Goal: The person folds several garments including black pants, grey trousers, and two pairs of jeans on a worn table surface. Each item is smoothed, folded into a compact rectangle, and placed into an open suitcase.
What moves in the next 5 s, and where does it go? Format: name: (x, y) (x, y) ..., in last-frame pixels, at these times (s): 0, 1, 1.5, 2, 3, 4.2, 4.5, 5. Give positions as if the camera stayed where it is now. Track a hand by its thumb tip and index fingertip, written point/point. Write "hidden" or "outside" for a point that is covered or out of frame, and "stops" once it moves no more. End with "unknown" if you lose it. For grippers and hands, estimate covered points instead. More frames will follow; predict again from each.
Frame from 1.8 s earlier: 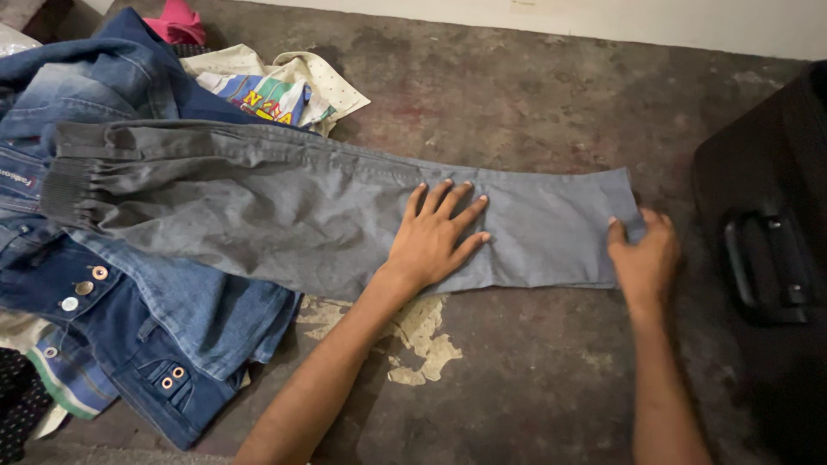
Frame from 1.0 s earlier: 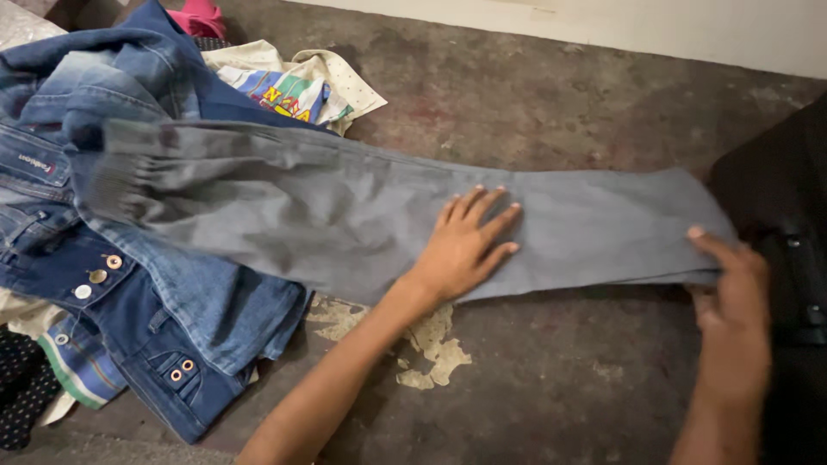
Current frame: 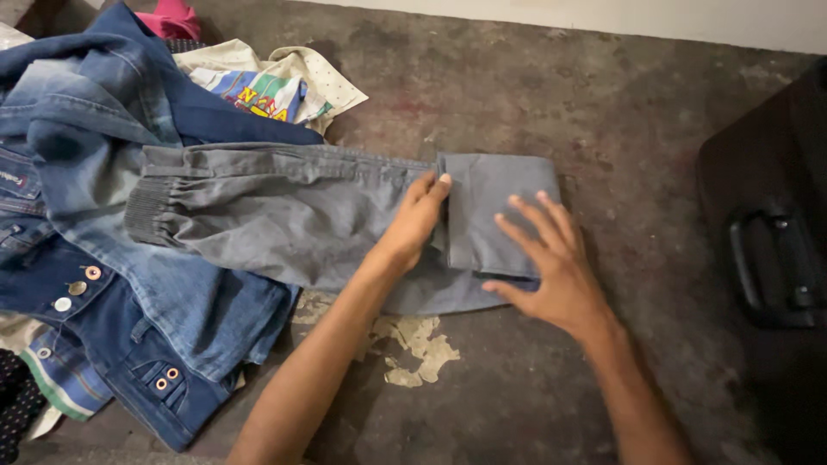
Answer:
grey trousers: (355, 222) (353, 222) (362, 223) (413, 231) (469, 246) (443, 237) (456, 242) (442, 215)
left hand: (449, 178)/(459, 170) (461, 194)/(469, 180) (458, 213)/(442, 168) (486, 240)/(504, 191) (479, 236)/(470, 187) (417, 179)/(404, 147) (435, 210)/(440, 174) (409, 172)/(408, 150)
right hand: (494, 280)/(503, 217) (560, 264)/(544, 186) (562, 252)/(575, 210) (630, 223)/(632, 211) (574, 234)/(591, 220) (443, 223)/(441, 180) (403, 265)/(421, 200) (415, 257)/(411, 201)

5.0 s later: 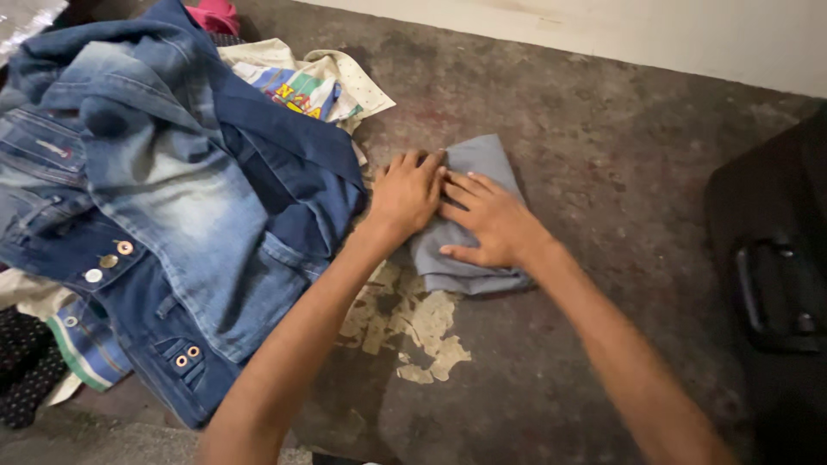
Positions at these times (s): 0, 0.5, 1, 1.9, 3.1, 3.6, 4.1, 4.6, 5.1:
grey trousers: (468, 217) (464, 223) (504, 229) (495, 230) (501, 224) (498, 212) (497, 201) (486, 238) (480, 232)
left hand: (439, 173)/(439, 152) (422, 193)/(408, 173) (468, 180)/(476, 142) (490, 202)/(465, 157) (485, 245)/(470, 190) (454, 271)/(471, 212) (460, 212)/(475, 178) (479, 190)/(470, 118) (477, 201)/(445, 148)
right hand: (440, 254)/(440, 201) (519, 275)/(466, 243) (565, 201)/(557, 172) (501, 209)/(540, 178) (494, 306)/(497, 239) (509, 254)/(506, 226) (532, 245)/(530, 177) (516, 180)/(520, 145) (491, 210)/(507, 161)

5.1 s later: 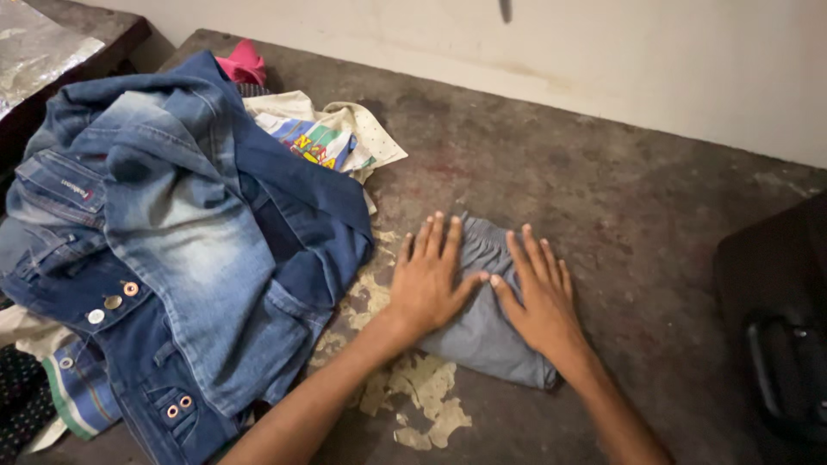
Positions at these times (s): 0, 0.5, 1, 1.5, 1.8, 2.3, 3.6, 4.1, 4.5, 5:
grey trousers: (483, 305) (491, 312) (556, 342) outside outside outside outside outside outside outside
left hand: (483, 274)/(452, 218) (459, 280)/(417, 263) (514, 293)/(483, 280) (821, 268)/(800, 271) outside outside outside outside outside (534, 352)/(545, 305)
right hand: (495, 282)/(513, 234) (523, 304)/(569, 277) (602, 321)/(625, 296) outside outside outside outside outside outside (546, 336)/(546, 289)

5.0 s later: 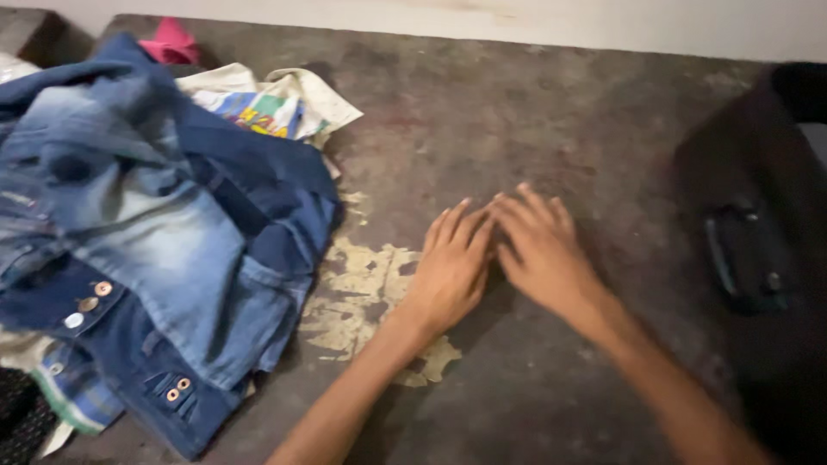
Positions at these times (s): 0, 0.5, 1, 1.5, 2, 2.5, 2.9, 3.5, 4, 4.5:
faded light blue jeans: (129, 213) (129, 213) (111, 220) (142, 194) (252, 192) (365, 214) (390, 221) (392, 242) (406, 186) (398, 183)
left hand: (487, 262)/(491, 216) (269, 269)/(220, 235) (245, 249)/(214, 224) (222, 228)/(206, 214) (338, 228)/(328, 169) (354, 237)/(370, 214) (351, 246)/(365, 197) (308, 221)/(322, 182) (428, 229)/(428, 180) (319, 240)/(340, 194)
right hand: (500, 248)/(494, 204) (277, 261)/(265, 229) (257, 213)/(249, 239) (260, 265)/(248, 238) (533, 167)/(526, 168) (583, 220)/(597, 195) (506, 238)/(516, 207) (591, 224)/(585, 218) (515, 225)/(524, 179) (562, 234)/(550, 196)

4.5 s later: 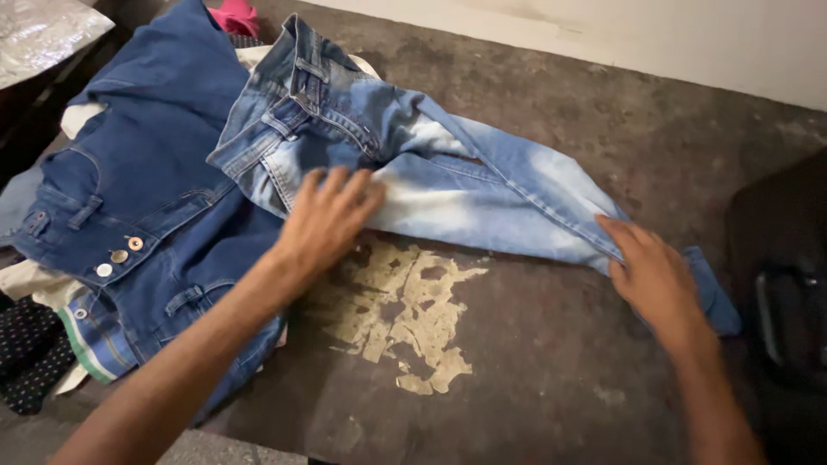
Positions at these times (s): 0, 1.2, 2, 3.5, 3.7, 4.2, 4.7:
faded light blue jeans: (446, 181) (453, 187) (449, 207) (431, 201) (426, 199) (366, 213) (376, 211)
left hand: (360, 227)/(388, 184) (271, 31)/(279, 27) (263, 181)/(281, 164) (202, 61)/(219, 47) (183, 54)/(209, 35) (134, 69)/(146, 56) (175, 114)/(199, 87)
right hand: (612, 260)/(605, 218) (747, 194)/(731, 169) (608, 288)/(603, 259) (539, 314)/(547, 293) (570, 294)/(572, 284) (671, 269)/(678, 260) (610, 222)/(627, 213)

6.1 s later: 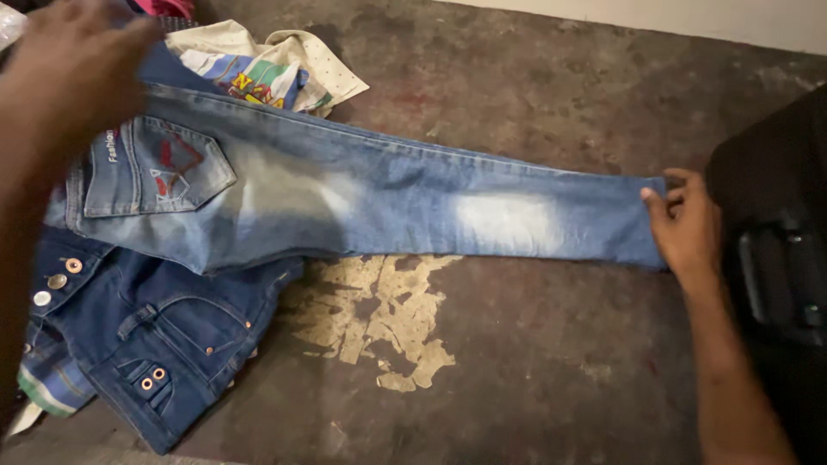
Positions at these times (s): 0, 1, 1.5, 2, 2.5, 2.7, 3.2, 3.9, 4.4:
faded light blue jeans: (349, 194) (341, 189) (291, 180) (308, 188) (430, 232) (414, 229) (394, 226) (423, 224) (468, 245)
left hand: (131, 87)/(160, 44) (493, 162)/(503, 144) (473, 167)/(456, 126) (480, 201)/(465, 170) (588, 228)/(570, 184) (557, 191)/(550, 188) (488, 202)/(479, 174) (508, 218)/(486, 181) (548, 214)/(527, 213)
right hand: (643, 194)/(670, 174) (609, 172)/(615, 153) (545, 187)/(559, 178) (567, 200)/(579, 177) (705, 203)/(724, 164) (633, 208)/(646, 165) (588, 227)/(600, 220) (612, 225)/(612, 231) (633, 201)/(656, 198)

